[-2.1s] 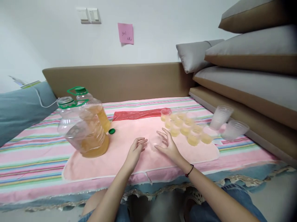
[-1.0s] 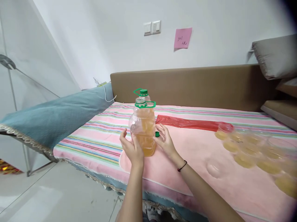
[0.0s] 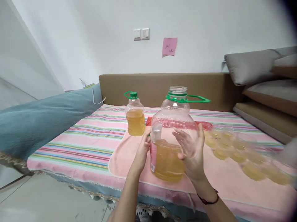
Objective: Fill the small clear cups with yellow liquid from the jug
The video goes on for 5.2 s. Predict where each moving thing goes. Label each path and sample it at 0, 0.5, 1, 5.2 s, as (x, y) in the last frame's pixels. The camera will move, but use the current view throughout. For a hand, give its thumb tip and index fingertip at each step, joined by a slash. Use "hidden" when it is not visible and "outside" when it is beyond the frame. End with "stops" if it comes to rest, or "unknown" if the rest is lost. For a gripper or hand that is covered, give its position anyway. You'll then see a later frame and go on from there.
open clear jug with green handle: (173, 139) (270, 218) outside outside
left hand: (145, 140)/(154, 132) outside/(235, 168) outside/(275, 214) outside
right hand: (179, 155)/(199, 124) outside/(280, 165) unknown

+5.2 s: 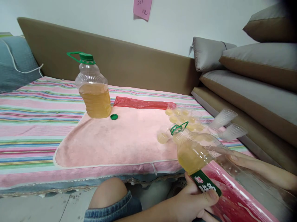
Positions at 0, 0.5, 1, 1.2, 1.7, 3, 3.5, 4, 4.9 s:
open clear jug with green handle: (223, 176) (221, 174) (218, 171) (214, 169) (160, 130) (87, 109) stops
small clear plastic cup: (163, 135) (163, 135) (163, 135) (163, 135) (163, 135) (163, 135) (163, 135) (163, 135) (171, 135)
left hand: (218, 200)/(223, 182) (218, 198)/(215, 176) (216, 201)/(195, 151) (203, 199)/(189, 147) (128, 137)/(134, 123) (43, 147)/(68, 151) unknown

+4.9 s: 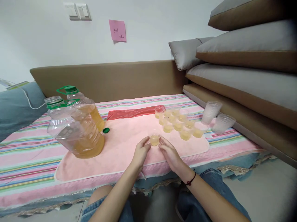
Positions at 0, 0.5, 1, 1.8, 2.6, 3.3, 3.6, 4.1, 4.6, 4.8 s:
small clear plastic cup: (155, 139) (172, 135) stops
small clear plastic cup: hidden hidden hidden hidden (222, 118) (234, 103) (176, 128) (150, 142) (149, 144) (149, 144)
right hand: (158, 146)/(157, 134) (175, 141)/(175, 129) (174, 145)/(178, 133) (202, 134)/(201, 135) (226, 112)/(232, 109) (227, 104)/(266, 87) (178, 129)/(194, 106) (147, 145)/(156, 125) (150, 142)/(159, 124) (151, 141)/(154, 129)

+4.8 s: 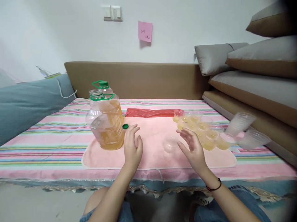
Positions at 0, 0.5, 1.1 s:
left hand: (139, 137)/(140, 128) (103, 131)/(87, 127) (109, 134)/(99, 123)
right hand: (178, 142)/(182, 130) (129, 132)/(128, 130) (122, 119)/(115, 123)

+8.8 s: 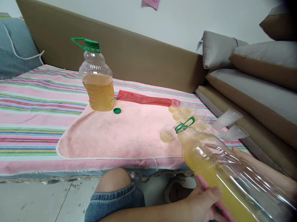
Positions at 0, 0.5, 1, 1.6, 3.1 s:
open clear jug with green handle: (230, 176) (231, 172) (226, 171) (164, 123) (74, 99)
left hand: (218, 194)/(233, 187) (213, 186)/(219, 174) (208, 176)/(208, 161) (128, 123)/(144, 123) (38, 100)/(59, 97)

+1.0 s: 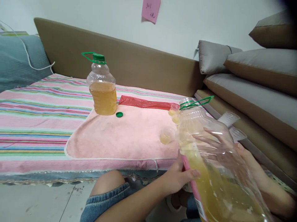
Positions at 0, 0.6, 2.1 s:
open clear jug with green handle: (218, 166) (161, 124) (84, 104)
left hand: (201, 171)/(203, 160) (130, 125)/(145, 125) (55, 105)/(71, 102)

